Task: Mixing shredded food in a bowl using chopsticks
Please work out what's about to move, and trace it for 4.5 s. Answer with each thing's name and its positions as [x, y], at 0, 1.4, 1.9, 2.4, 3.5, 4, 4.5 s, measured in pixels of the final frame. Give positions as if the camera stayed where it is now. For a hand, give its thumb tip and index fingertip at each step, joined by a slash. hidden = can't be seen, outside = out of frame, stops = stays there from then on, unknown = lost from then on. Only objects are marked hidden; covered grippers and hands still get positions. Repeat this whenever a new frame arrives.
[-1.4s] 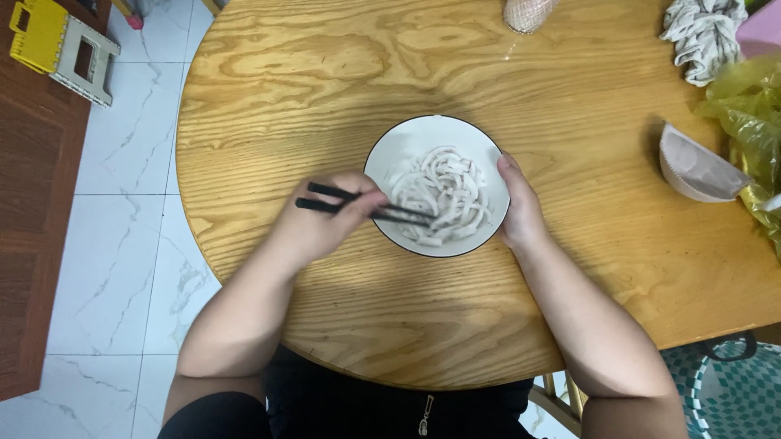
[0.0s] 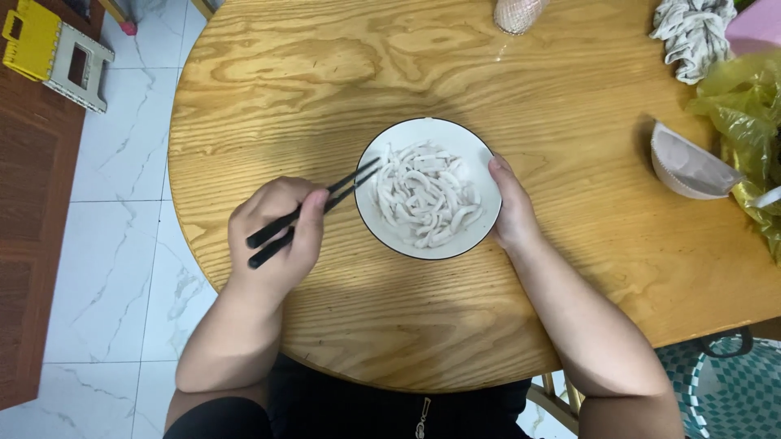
pair of black chopsticks: [316, 207] [319, 185] [360, 216] [313, 207] [323, 210] [372, 224] [338, 217]
left hand: [323, 195]/[325, 201] [326, 173]/[328, 180] [370, 192]/[373, 203] [317, 191]/[323, 193] [333, 192]/[331, 202] [387, 212]/[383, 218] [352, 206]/[353, 209]

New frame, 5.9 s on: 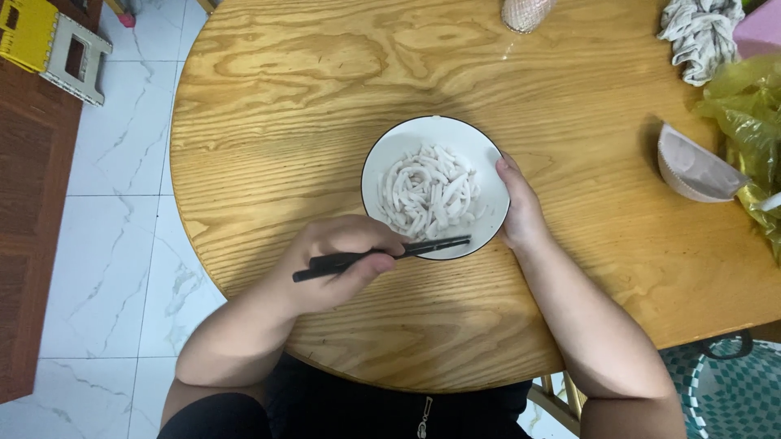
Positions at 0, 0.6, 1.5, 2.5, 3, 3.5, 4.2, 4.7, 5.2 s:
pair of black chopsticks: [382, 255] [323, 204] [362, 186] [344, 230] [359, 190] [346, 193] [365, 243] [323, 213] [403, 233]
left hand: [398, 255]/[403, 253] [335, 171]/[341, 197] [383, 177]/[379, 178] [372, 219]/[364, 231] [378, 173]/[379, 178] [363, 180]/[361, 184] [382, 226]/[379, 237] [332, 195]/[333, 207] [425, 232]/[424, 227]

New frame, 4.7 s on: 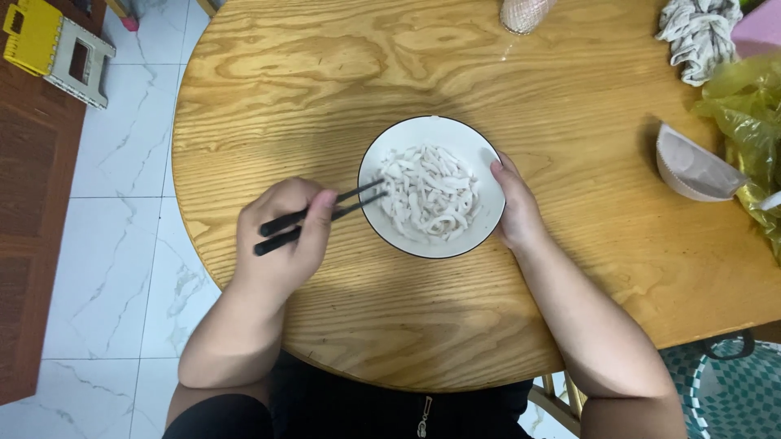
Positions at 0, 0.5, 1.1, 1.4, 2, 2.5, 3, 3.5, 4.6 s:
pair of black chopsticks: [322, 213] [402, 233] [353, 182] [388, 202] [373, 194] [373, 178] [354, 208] [325, 184] [322, 226]
left hand: [331, 195]/[331, 208] [423, 232]/[422, 226] [368, 173]/[365, 174] [403, 198]/[399, 199] [390, 195]/[389, 191] [389, 174]/[387, 172] [369, 197]/[365, 203] [330, 175]/[330, 176] [348, 215]/[339, 226]

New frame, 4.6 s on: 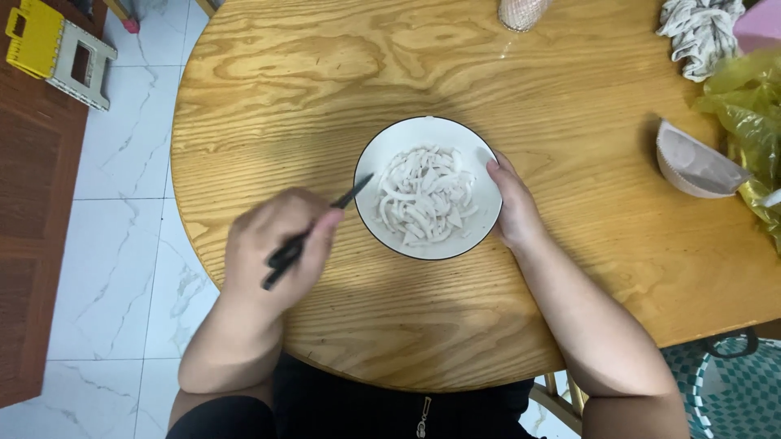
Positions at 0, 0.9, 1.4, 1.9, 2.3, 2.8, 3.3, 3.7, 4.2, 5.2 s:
pair of black chopsticks: [317, 226] [403, 246] [387, 228] [366, 213] [379, 201] [337, 225] [361, 200] [349, 222] [380, 218] [402, 238]
left hand: [343, 215]/[334, 225] [419, 251]/[420, 247] [407, 225]/[407, 226] [384, 201]/[377, 210] [394, 201]/[386, 200] [337, 194]/[342, 218] [374, 206]/[371, 200] [368, 214]/[357, 226] [406, 230]/[407, 223] [412, 254]/[414, 245]

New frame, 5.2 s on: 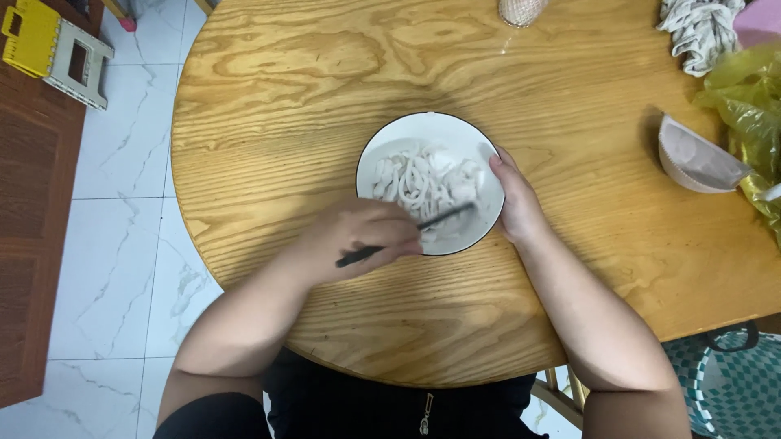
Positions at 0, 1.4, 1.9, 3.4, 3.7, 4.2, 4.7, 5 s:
pair of black chopsticks: [406, 233] [361, 201] [337, 192] [321, 171] [370, 203] [392, 220] [364, 187] [315, 188]
white shredded food: [427, 185] [426, 211] [425, 207] [417, 195] [418, 203] [429, 199] stops
left hand: [416, 248]/[418, 240] [334, 181]/[340, 186] [340, 160]/[327, 180] [298, 146]/[308, 160] [378, 203]/[378, 199] [394, 216]/[392, 219] [367, 174]/[366, 183] [327, 155]/[315, 178]
right hand: [489, 156]/[479, 136] [525, 183]/[497, 161] [520, 152]/[489, 146] [513, 154]/[483, 150] [504, 150]/[479, 147] [518, 139]/[490, 148] [504, 145]/[482, 147] [505, 144]/[482, 155]

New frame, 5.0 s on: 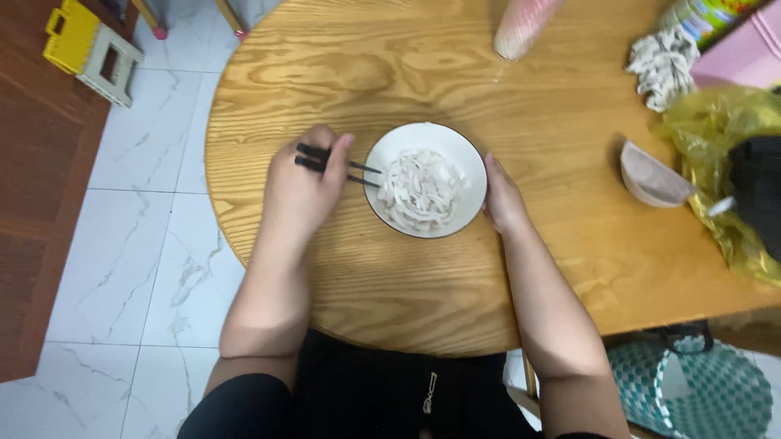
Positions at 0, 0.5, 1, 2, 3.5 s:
pair of black chopsticks: [338, 166] [377, 160] [349, 158] [359, 158] [392, 183]
left hand: [349, 141]/[338, 158] [371, 133]/[378, 153] [337, 127]/[341, 147] [350, 126]/[348, 144] [395, 168]/[387, 179]
right hand: [488, 150]/[470, 159] [486, 155]/[471, 156] [490, 154]/[470, 160] [552, 330]/[586, 335] [478, 311]/[494, 296]

